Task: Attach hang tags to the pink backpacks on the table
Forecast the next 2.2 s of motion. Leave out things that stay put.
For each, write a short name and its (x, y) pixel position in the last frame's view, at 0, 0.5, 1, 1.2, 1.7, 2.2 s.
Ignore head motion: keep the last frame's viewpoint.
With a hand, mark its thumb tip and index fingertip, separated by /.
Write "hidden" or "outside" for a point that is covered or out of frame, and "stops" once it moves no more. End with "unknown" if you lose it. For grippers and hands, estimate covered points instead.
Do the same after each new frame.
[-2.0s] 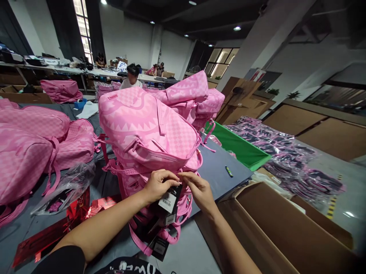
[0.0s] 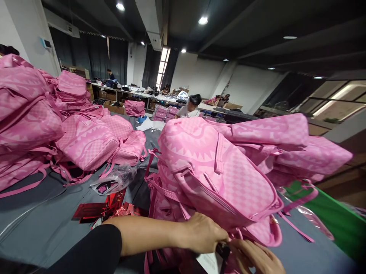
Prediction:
black hang tag with white barcode label: (213, 260) (215, 259) (219, 264) (222, 267) outside outside
left hand: (224, 243)/(227, 241) (224, 237)/(227, 243) (229, 244)/(229, 249) (232, 247)/(232, 252) unknown

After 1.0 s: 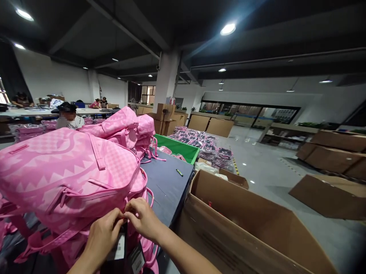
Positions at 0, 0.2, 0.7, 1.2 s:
black hang tag with white barcode label: (118, 244) (120, 243) (146, 225) (146, 225)
right hand: (127, 216)/(126, 216) (128, 214)/(127, 215) (145, 211)/(143, 212) (145, 210)/(143, 212)

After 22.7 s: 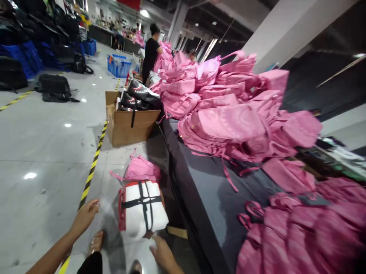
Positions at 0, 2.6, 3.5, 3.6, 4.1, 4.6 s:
pink patterned backpack: (141, 170) (212, 176) (231, 184) (230, 183) (238, 182) (229, 185)
left hand: (99, 206)/(99, 203) (182, 139)/(186, 138) (219, 156)/(225, 156) (219, 157)/(224, 157) (235, 153)/(232, 154) (234, 169)/(235, 171)

